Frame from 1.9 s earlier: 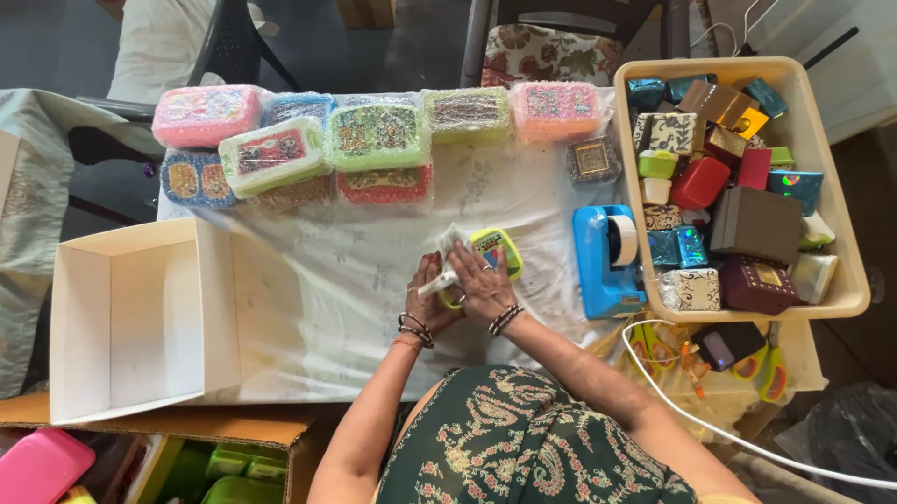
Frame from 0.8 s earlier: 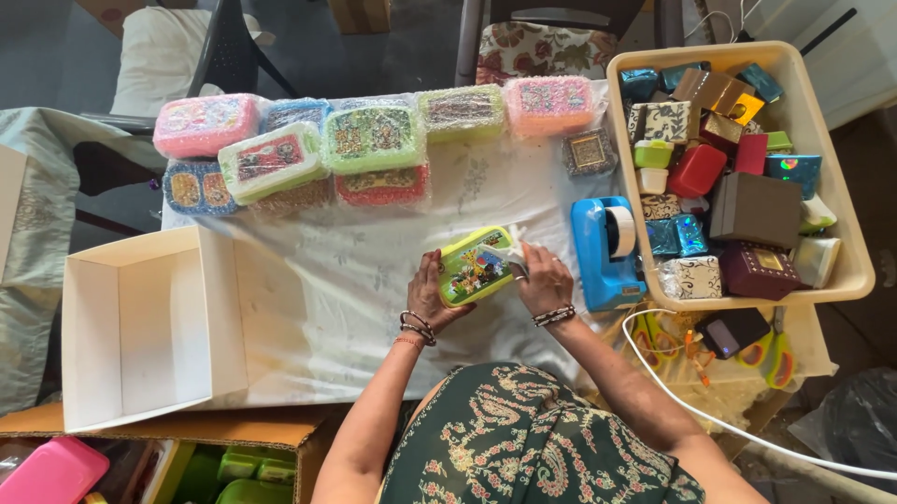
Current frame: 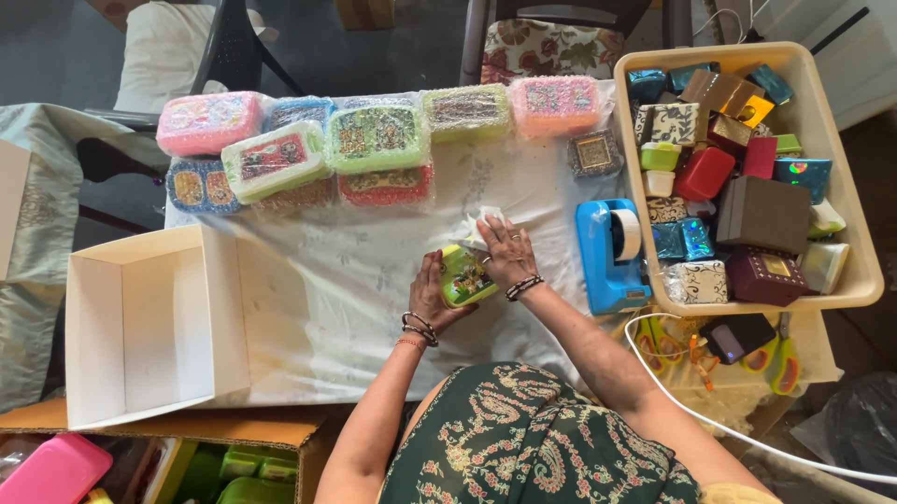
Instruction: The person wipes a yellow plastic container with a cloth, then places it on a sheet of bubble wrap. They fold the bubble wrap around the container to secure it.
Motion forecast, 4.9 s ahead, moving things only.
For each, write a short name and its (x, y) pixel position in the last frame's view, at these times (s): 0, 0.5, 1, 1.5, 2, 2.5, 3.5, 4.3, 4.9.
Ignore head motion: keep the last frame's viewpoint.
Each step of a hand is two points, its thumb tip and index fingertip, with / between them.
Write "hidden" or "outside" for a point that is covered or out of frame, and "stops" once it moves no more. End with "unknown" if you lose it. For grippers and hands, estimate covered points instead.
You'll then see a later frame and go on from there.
yellow plastic container with cartoon lid: (475, 269) (477, 265) (474, 275) (485, 277) (496, 279) (491, 281) (507, 277) (508, 275) (474, 291)
white wiping cloth: (485, 228) (511, 251) (485, 248) (467, 261) (495, 245) (504, 243) (542, 236) (522, 235) (466, 270)
left hand: (475, 309)/(438, 250) (475, 307)/(435, 248) (488, 285)/(459, 248) (503, 299)/(496, 278) (504, 300)/(480, 267) (496, 305)/(474, 273) (499, 304)/(477, 274) (500, 305)/(477, 274) (492, 293)/(471, 260)
right hand: (478, 253)/(479, 221) (510, 256)/(521, 242) (494, 265)/(488, 241) (480, 285)/(471, 260) (513, 245)/(500, 247) (525, 241)/(513, 239) (551, 244)/(553, 244) (544, 239)/(529, 236) (478, 281)/(476, 263)

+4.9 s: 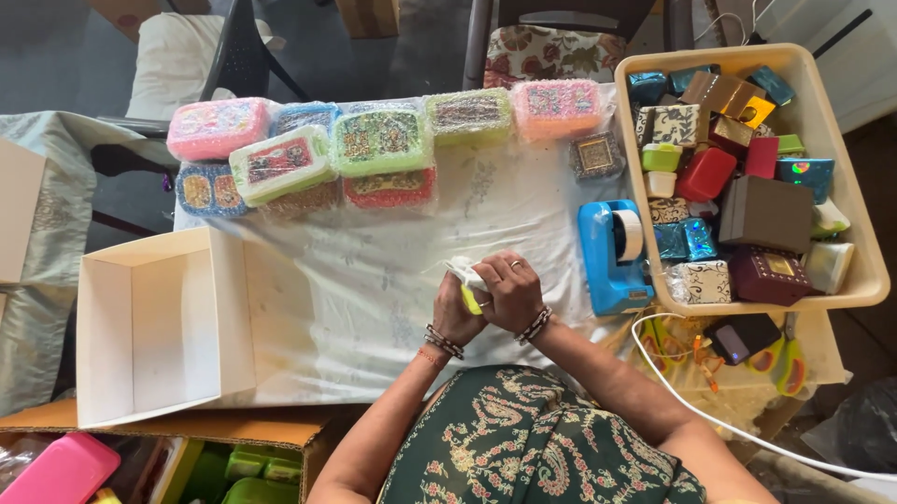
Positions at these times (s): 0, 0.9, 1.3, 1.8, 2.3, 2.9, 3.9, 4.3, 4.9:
yellow plastic container with cartoon lid: (475, 295) (480, 284) (498, 284) (496, 287) (502, 283) (502, 286) (487, 288) (489, 285) (488, 292)
white wiping cloth: (467, 274) (484, 246) (475, 264) (493, 252) (519, 233) (512, 241) (476, 255) (497, 246) (488, 254)
left hand: (493, 297)/(472, 265) (490, 302)/(460, 270) (500, 308)/(476, 277) (510, 306)/(486, 273) (502, 308)/(480, 277) (503, 309)/(481, 275) (508, 298)/(483, 276) (497, 305)/(476, 270) (497, 312)/(475, 277)
right hand: (478, 285)/(477, 267) (505, 254)/(493, 264) (488, 264)/(490, 258) (507, 255)/(508, 243) (533, 238)/(530, 235) (527, 244)/(521, 240) (488, 261)/(491, 250) (515, 251)/(502, 249) (496, 265)/(498, 250)

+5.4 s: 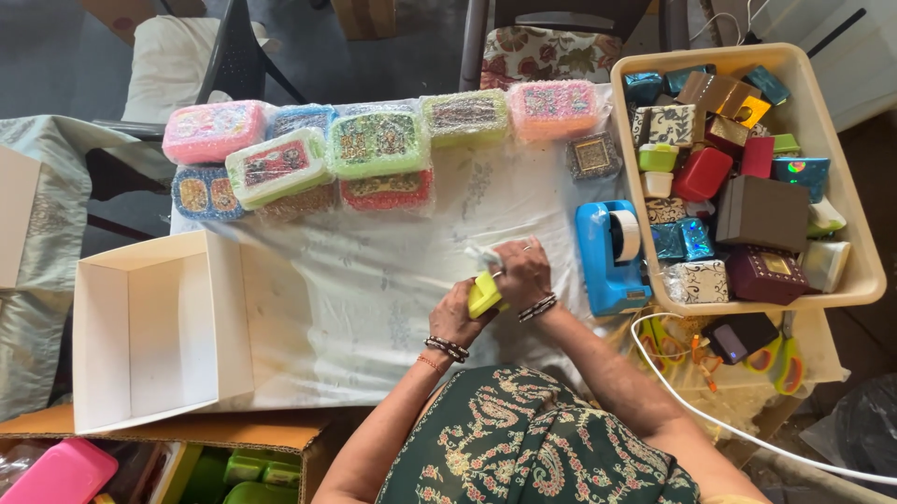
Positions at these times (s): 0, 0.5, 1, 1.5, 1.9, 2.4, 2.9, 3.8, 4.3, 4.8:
yellow plastic container with cartoon lid: (486, 293) (508, 287) (478, 300) (481, 299) (481, 291) (486, 294) (486, 298) (476, 285) (469, 292) (470, 290)
white wiping cloth: (485, 258) (522, 243) (465, 273) (469, 265) (482, 244) (500, 246) (482, 271) (453, 292) (479, 250) (483, 259)
left hand: (499, 310)/(473, 280) (499, 313)/(481, 281) (504, 316)/(479, 279) (503, 311)/(481, 285) (493, 318)/(466, 275) (491, 326)/(468, 281) (501, 317)/(481, 277) (445, 290)/(448, 285) (453, 290)/(451, 286) (453, 290)/(450, 285)
right hand: (490, 260)/(493, 252) (543, 245)/(526, 247) (479, 289)/(480, 266) (477, 273)/(479, 261) (498, 249)/(485, 247) (517, 246)/(504, 242) (488, 274)/(492, 261) (463, 311)/(443, 289) (471, 275)/(466, 244) (489, 265)/(482, 245)

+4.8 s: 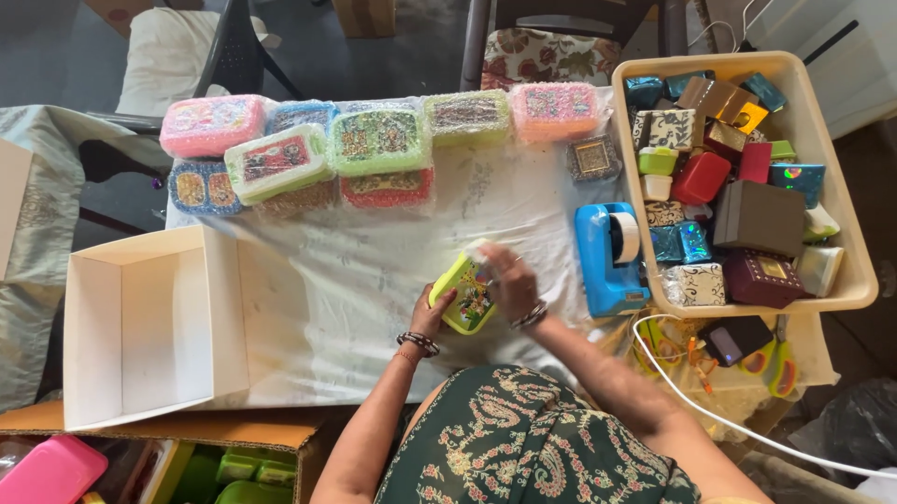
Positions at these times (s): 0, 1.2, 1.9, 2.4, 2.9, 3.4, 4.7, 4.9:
white wiping cloth: (484, 260) (445, 281) (494, 240) (460, 268) (499, 250) (466, 268) (508, 245) (479, 265)
right hand: (489, 266)/(483, 246) (453, 303)/(450, 276) (498, 251)/(498, 233) (465, 291)/(456, 264) (500, 251)/(506, 241) (465, 287)/(459, 258) (512, 252)/(517, 241) (483, 275)/(485, 256)

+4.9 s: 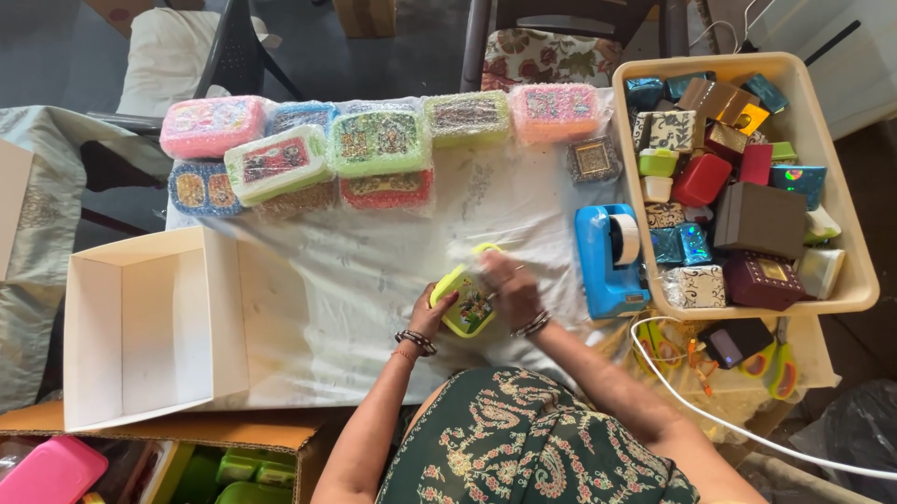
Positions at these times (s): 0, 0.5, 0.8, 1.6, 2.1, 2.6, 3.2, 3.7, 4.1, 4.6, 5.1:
yellow plastic container with cartoon lid: (471, 291) (469, 291) (474, 289) (486, 291) (488, 278) (480, 282) (474, 282) (480, 282) (474, 266) (489, 289) (487, 282)
white wiping cloth: (476, 266) (476, 242) (511, 257) (480, 277) (435, 274) (500, 230) (460, 261) (511, 244) (517, 286) (506, 268) (442, 290)
right hand: (481, 276)/(483, 258) (483, 262)/(486, 236) (512, 259)/(520, 252) (496, 305)/(483, 261) (459, 306)/(447, 269) (514, 253)/(523, 228) (476, 290)/(464, 258) (530, 273)/(529, 249) (515, 278)/(510, 284) (514, 292)/(507, 261) (463, 320)/(448, 284)

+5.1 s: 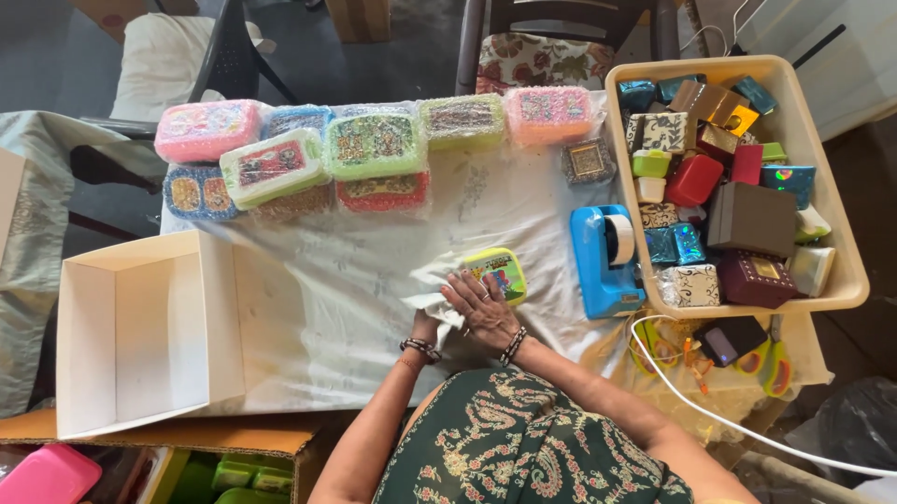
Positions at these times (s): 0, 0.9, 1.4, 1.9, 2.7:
white wiping cloth: (439, 290) (443, 283) (493, 239) (453, 281) (463, 287)
left hand: (447, 304)/(450, 295) (450, 302)/(451, 296) (451, 293)/(448, 295) (448, 299)/(445, 298) (488, 313)/(462, 275)
right hand: (460, 319)/(445, 284) (470, 310)/(454, 280) (521, 269)/(513, 238) (486, 306)/(466, 281) (470, 310)/(471, 286)

